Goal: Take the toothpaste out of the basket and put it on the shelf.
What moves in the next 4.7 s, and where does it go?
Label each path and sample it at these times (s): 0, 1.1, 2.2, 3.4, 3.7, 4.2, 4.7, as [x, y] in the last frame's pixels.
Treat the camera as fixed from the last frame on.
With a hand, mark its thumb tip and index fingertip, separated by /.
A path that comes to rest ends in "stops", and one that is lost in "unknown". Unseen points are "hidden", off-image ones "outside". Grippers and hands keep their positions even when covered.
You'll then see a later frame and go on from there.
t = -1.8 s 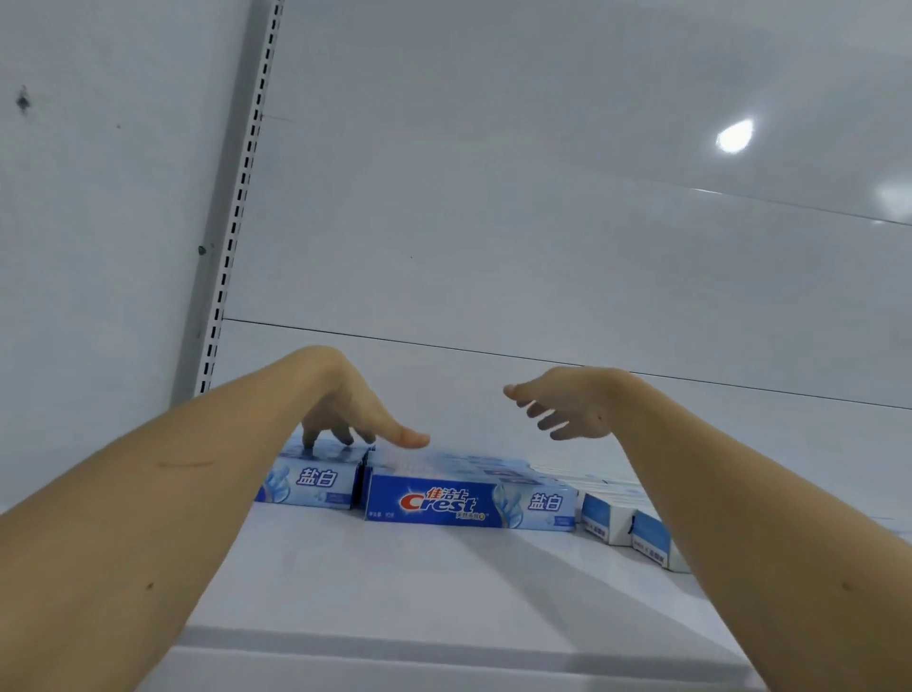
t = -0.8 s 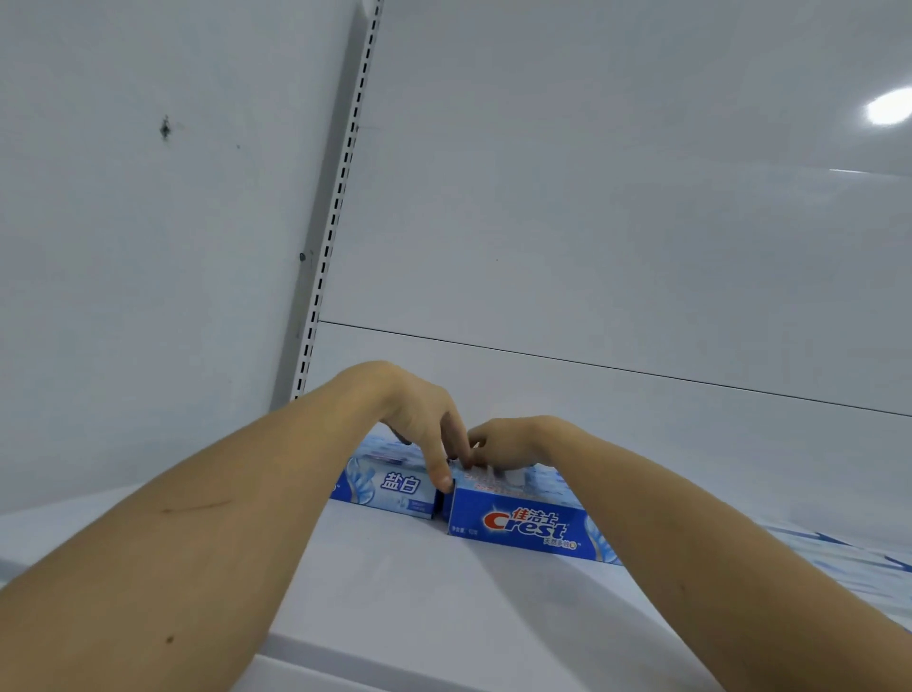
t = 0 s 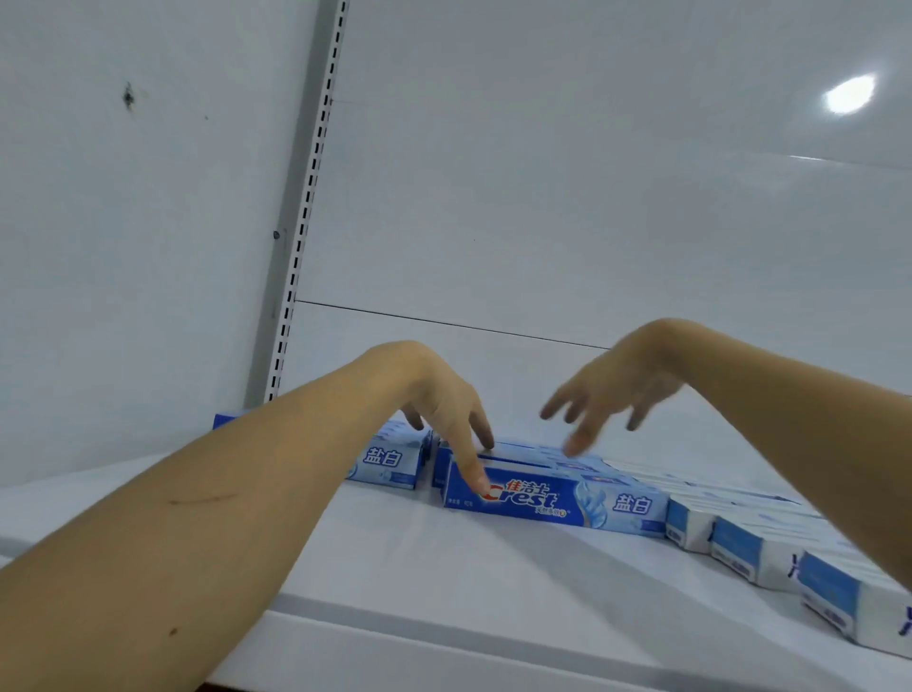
blue Crest toothpaste box: [556, 498] [523, 484] stops
white Lengsuanling toothpaste box: [876, 606] [876, 606] [876, 606] [876, 606] [896, 583] [772, 541] [791, 549]
left hand: [488, 484]/[495, 443] [448, 436]/[372, 450] [437, 414]/[402, 444] outside outside/[868, 541] [798, 578]/[744, 503] [702, 473]/[593, 454]
right hand: [560, 454]/[540, 416] [577, 427]/[593, 451] [564, 425]/[579, 438] outside outside outside/[871, 539] [841, 492]/[855, 523]

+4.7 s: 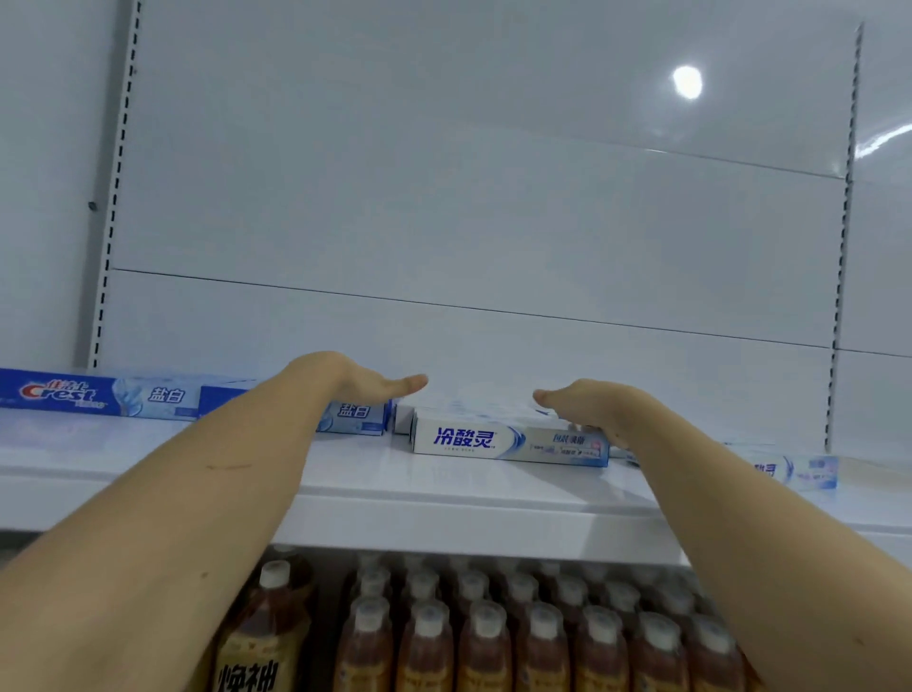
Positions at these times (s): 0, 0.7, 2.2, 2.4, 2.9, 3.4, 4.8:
white Lengsuanling toothpaste box: [510, 439] [486, 439] [482, 440] [482, 440] [474, 436] stops
white Lengsuanling toothpaste box: [777, 468] [777, 468] [777, 468] [777, 468] [777, 468] [777, 468] [710, 455]
left hand: [432, 385]/[382, 386] [423, 383]/[379, 403] [438, 334]/[398, 349] [465, 357]/[446, 346] [401, 444]/[429, 413] [501, 403]/[492, 375] [612, 393]/[535, 399]
right hand: [537, 392]/[558, 416] [520, 394]/[547, 417] [503, 347]/[517, 349] [517, 342]/[531, 344] [528, 393]/[537, 410] [552, 346]/[550, 351] [722, 417]/[730, 438]

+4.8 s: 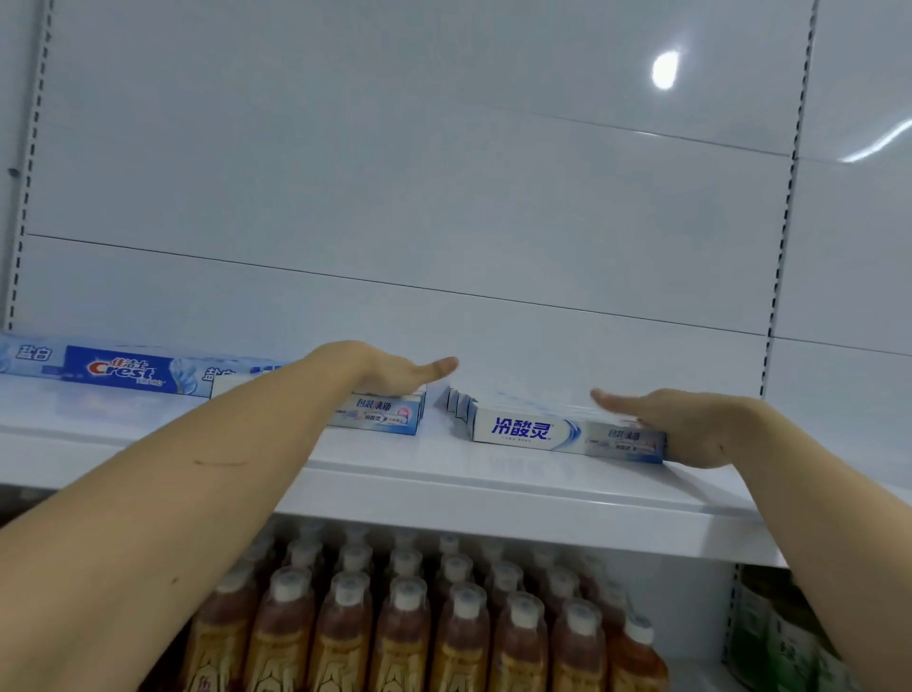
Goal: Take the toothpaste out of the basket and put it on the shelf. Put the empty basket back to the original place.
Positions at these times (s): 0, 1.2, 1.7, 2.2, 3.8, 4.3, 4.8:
white Lengsuanling toothpaste box: [569, 434] [517, 430] [518, 431] [518, 431] [518, 431] hidden hidden
left hand: [470, 367]/[422, 375] [450, 375]/[386, 387] [455, 372]/[392, 377] [452, 365]/[421, 398] outside outside unknown
right hand: [591, 396]/[616, 420] [589, 396]/[599, 415] [567, 385]/[584, 407] [540, 385]/[559, 399] outside/[356, 643] outside outside

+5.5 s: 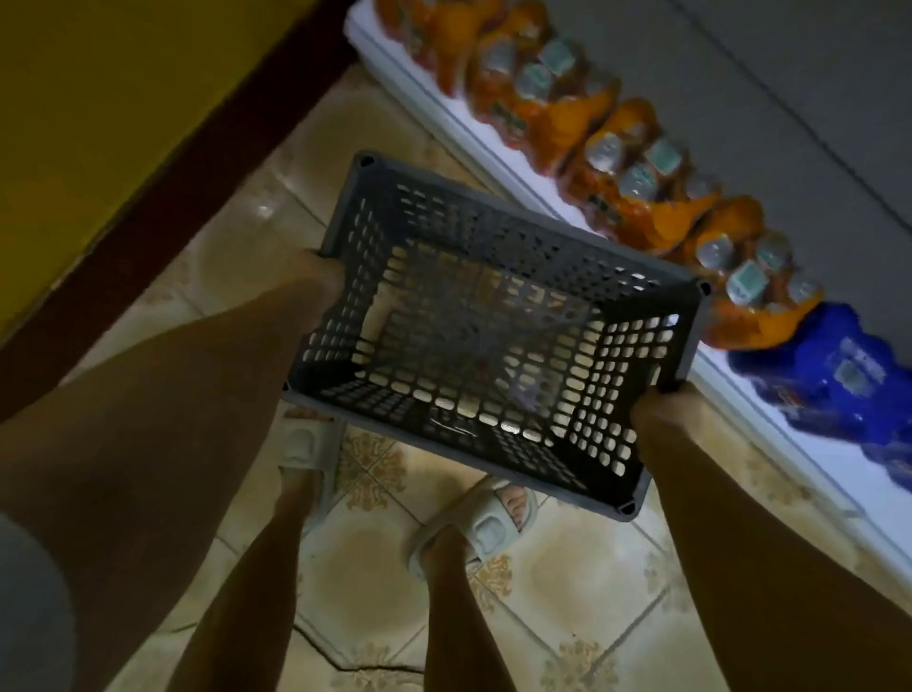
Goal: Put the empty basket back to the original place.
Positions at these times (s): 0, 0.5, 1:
black plastic basket: [492, 337] [246, 312] [137, 267]
left hand: [331, 263]/[324, 262] [112, 361]/[122, 380] [62, 347]/[76, 362]
right hand: [648, 387]/[656, 386] [376, 219]/[384, 223] [219, 144]/[249, 153]

